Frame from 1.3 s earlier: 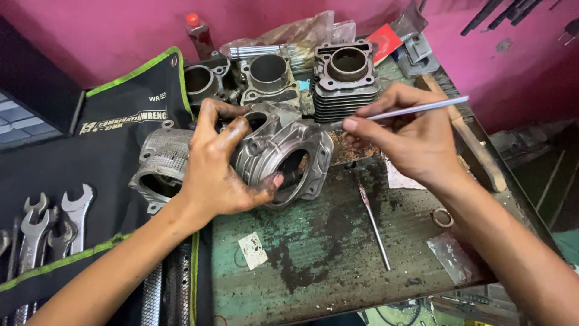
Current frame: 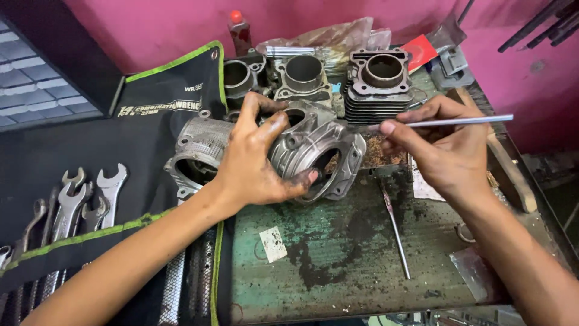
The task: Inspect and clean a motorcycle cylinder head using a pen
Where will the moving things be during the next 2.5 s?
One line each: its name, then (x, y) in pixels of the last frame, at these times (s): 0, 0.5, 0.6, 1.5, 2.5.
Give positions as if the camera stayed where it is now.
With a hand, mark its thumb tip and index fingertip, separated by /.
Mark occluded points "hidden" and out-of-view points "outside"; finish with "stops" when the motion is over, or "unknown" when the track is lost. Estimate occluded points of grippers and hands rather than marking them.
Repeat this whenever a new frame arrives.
silver pen-like metal tool: (436, 123) (431, 141) (434, 139) (440, 142) (435, 147)
right hand: (384, 127)/(409, 130) (380, 133)/(400, 140) (384, 130)/(400, 133) (396, 137)/(399, 135) (397, 141)/(415, 146)

